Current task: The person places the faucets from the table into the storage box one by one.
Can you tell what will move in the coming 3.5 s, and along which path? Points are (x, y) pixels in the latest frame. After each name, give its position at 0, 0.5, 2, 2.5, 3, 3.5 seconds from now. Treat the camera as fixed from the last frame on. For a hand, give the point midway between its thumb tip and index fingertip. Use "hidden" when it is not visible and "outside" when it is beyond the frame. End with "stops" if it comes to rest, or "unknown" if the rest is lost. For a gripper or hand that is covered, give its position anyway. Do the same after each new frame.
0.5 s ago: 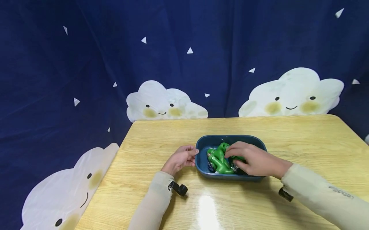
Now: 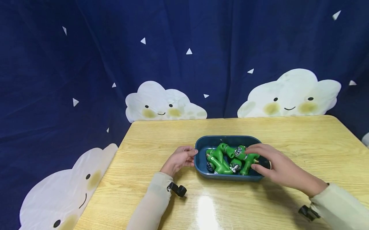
dark blue storage box: (231, 158) (232, 157) (228, 146) (229, 142) (229, 136) (228, 129)
left hand: (199, 152) (198, 153) (199, 140) (201, 137) (201, 133) (202, 127)
right hand: (249, 159) (271, 158) (275, 160) (275, 161) (274, 159) (271, 158)

